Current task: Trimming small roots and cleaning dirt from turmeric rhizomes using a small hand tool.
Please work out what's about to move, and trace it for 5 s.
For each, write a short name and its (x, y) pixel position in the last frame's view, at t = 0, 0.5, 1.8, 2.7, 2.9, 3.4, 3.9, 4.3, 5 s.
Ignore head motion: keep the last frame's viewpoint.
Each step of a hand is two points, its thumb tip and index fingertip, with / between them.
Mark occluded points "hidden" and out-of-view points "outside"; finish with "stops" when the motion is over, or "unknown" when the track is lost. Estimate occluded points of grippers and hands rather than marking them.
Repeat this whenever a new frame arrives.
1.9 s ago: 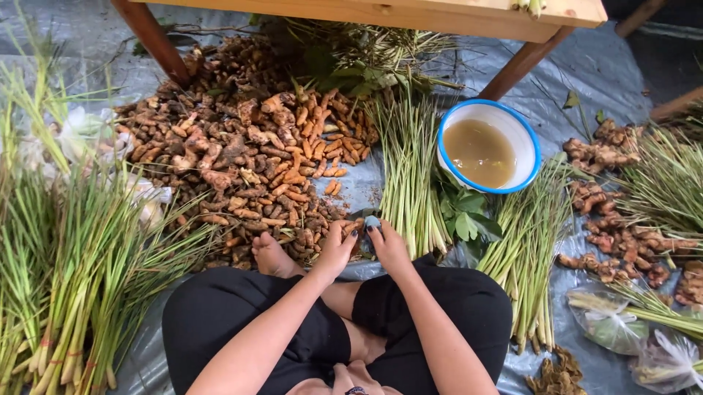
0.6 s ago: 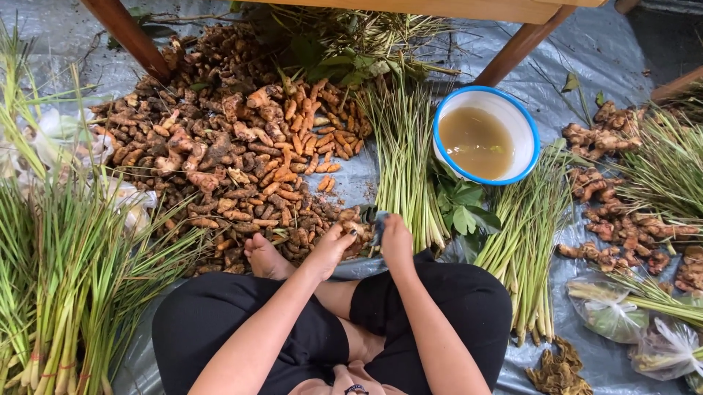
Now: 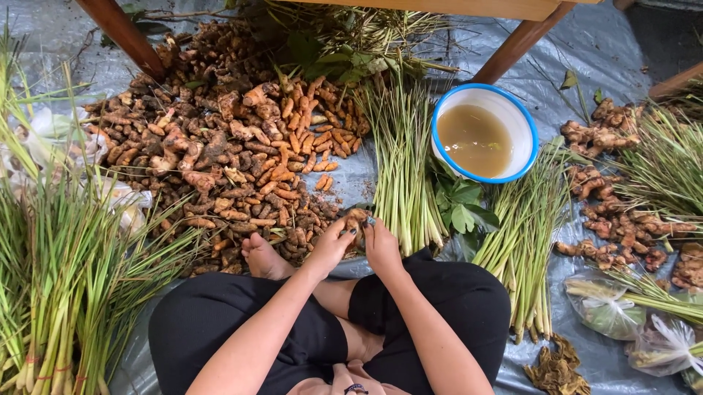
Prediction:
grey-blue cloth: (370, 223) (357, 226) (376, 217) (361, 222) (365, 221) (389, 226) (378, 235) (363, 228) (372, 231)
large knobby rhizome: (356, 218) (345, 235) (358, 233) (351, 236) (355, 239) (367, 240) (355, 239) (357, 250) (364, 249)
left hand: (356, 228)/(353, 216) (342, 210)/(350, 216) (350, 227)/(345, 217) (354, 230)/(355, 234) (359, 236)/(357, 237) (356, 229)/(357, 227) (341, 225)/(345, 234) (354, 234)/(356, 240) (372, 272)/(367, 248)
right hand: (367, 227)/(372, 222) (358, 227)/(348, 222) (377, 220)/(376, 218) (363, 223)/(353, 207) (372, 218)/(361, 215) (398, 212)/(386, 221) (398, 212)/(374, 212) (370, 227)/(362, 235) (380, 225)/(372, 233)

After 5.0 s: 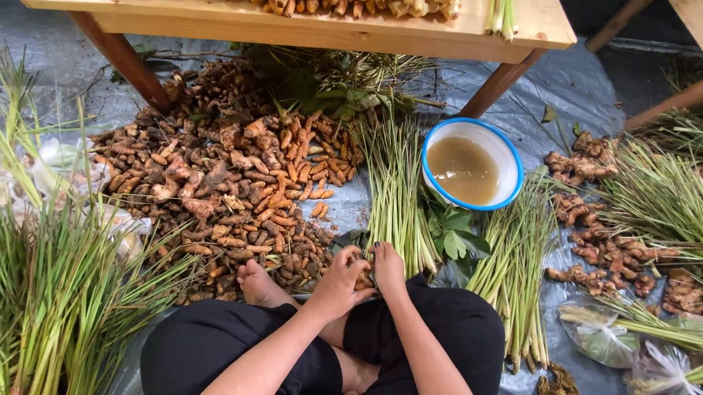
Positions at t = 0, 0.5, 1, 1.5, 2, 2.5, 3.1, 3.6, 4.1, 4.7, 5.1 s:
grey-blue cloth: (371, 252) (377, 258) (367, 253) (365, 248) (368, 260) (378, 254) (355, 260) (351, 254) (385, 252) (364, 252) (396, 250)
large knobby rhizome: (364, 270) (354, 261) (349, 265) (358, 270) (359, 269) (360, 267) (341, 264) (344, 261) (348, 253) (358, 270) (343, 255)
left hand: (372, 293)/(367, 269) (364, 265)/(353, 262) (362, 255)/(353, 265) (367, 264)/(350, 273) (372, 275)/(358, 267) (354, 258)/(355, 262) (328, 239)/(323, 246) (340, 240)/(357, 264) (345, 235)/(336, 242) (354, 264)/(355, 250) (331, 243)/(345, 255)
right hand: (380, 247)/(372, 255) (394, 235)/(396, 237) (384, 238)/(380, 245) (364, 244)/(368, 251) (377, 241)/(371, 254) (407, 235)/(393, 244) (352, 268)/(356, 257) (350, 262)/(351, 259) (400, 246)/(397, 246) (367, 250)/(372, 253) (411, 240)/(416, 243)

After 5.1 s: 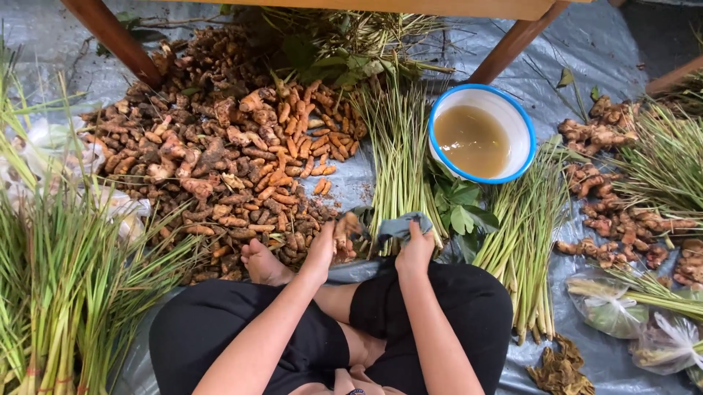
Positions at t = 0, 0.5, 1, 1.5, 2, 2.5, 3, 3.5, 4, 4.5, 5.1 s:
grey-blue cloth: (400, 228) (364, 242) (345, 238) (342, 244) (356, 232) (382, 227) (378, 227) (362, 225) (357, 232) (362, 226) (383, 227)
large knobby rhizome: (346, 235) (346, 228) (336, 241) (332, 220) (348, 240) (352, 236) (338, 225) (346, 222) (346, 224) (348, 227) (354, 225)
left hand: (333, 222)/(348, 234) (338, 220)/(340, 216) (333, 223)/(326, 225) (324, 216)/(329, 215) (346, 231)/(347, 225) (340, 223)/(352, 229) (326, 221)/(332, 222) (352, 217)/(342, 217) (346, 224)/(344, 220) (343, 220)/(355, 224) (343, 218)/(346, 213)
right hand: (416, 218)/(421, 221) (348, 242)/(347, 249) (345, 257)/(345, 241) (341, 252)/(341, 239) (362, 240)/(351, 227) (408, 214)/(408, 210) (404, 222)/(407, 218) (348, 233)/(365, 228) (353, 239)/(352, 225) (357, 235)/(360, 221) (368, 228)/(380, 241)

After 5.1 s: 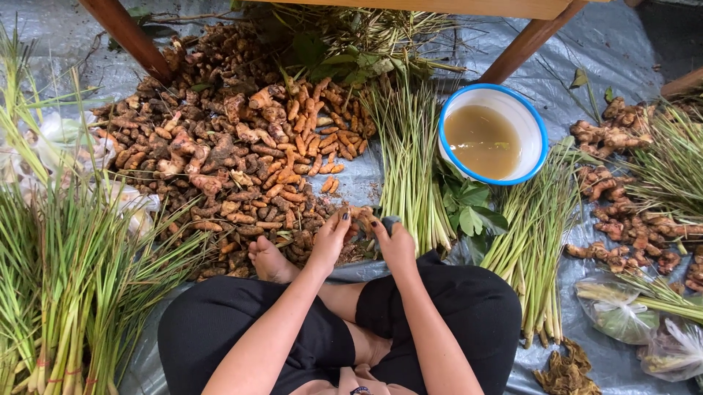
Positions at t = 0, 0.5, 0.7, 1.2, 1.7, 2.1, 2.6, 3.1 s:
grey-blue cloth: (388, 225) (358, 219) (367, 221) (367, 223) (364, 227) (395, 219) (399, 217) hidden
large knobby rhizome: (359, 222) (347, 227) (355, 232) (354, 236) (353, 246) (361, 225) (368, 221) (350, 231)
left hand: (348, 215)/(351, 210) (344, 224)/(342, 215) (351, 230)/(353, 225) (352, 221)/(345, 205) (354, 227)/(359, 232) (354, 234)/(351, 221) (355, 238)/(355, 222) (340, 220)/(341, 224)
right hand: (373, 225)/(385, 239) (362, 229)/(358, 214) (367, 228)/(363, 235) (360, 230)/(362, 221) (361, 227)/(356, 223) (403, 214)/(400, 211) (395, 214)/(390, 205) (378, 236)/(370, 215)

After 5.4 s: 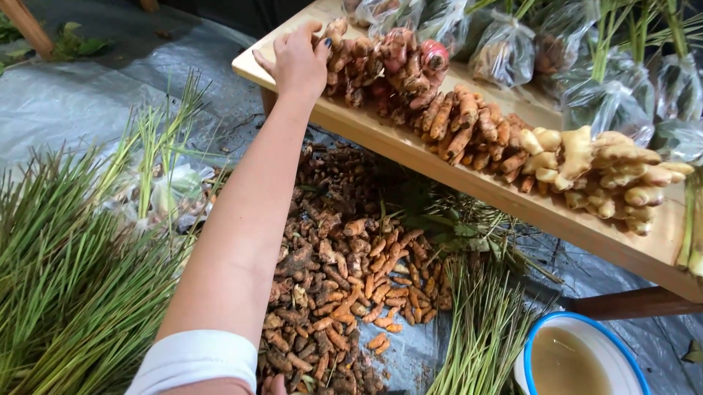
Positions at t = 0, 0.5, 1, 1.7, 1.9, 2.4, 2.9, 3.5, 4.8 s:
left hand: (324, 45)/(319, 28) (349, 188)/(343, 169) outside/(380, 387) outside outside (253, 364)/(253, 346) (260, 362)/(262, 352) outside/(339, 394) (291, 303)/(287, 287)

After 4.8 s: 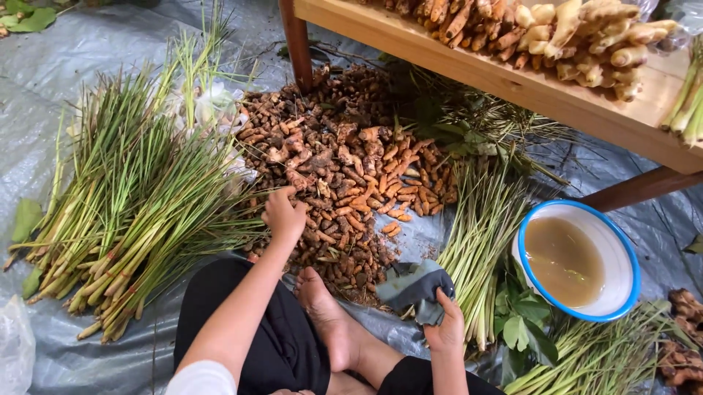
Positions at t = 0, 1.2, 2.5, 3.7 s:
grey-blue cloth: (415, 289) (402, 276) (400, 278) (411, 277)
small turmeric rhizome: (292, 201) (381, 281) (382, 281) (398, 271)
left hand: (298, 203)/(294, 191) (385, 283)/(389, 275) (388, 281)/(393, 272) (396, 277)/(397, 276)
right hand: (441, 293)/(438, 284) (410, 283)/(401, 274) (403, 282)/(401, 285) (417, 276)/(412, 265)

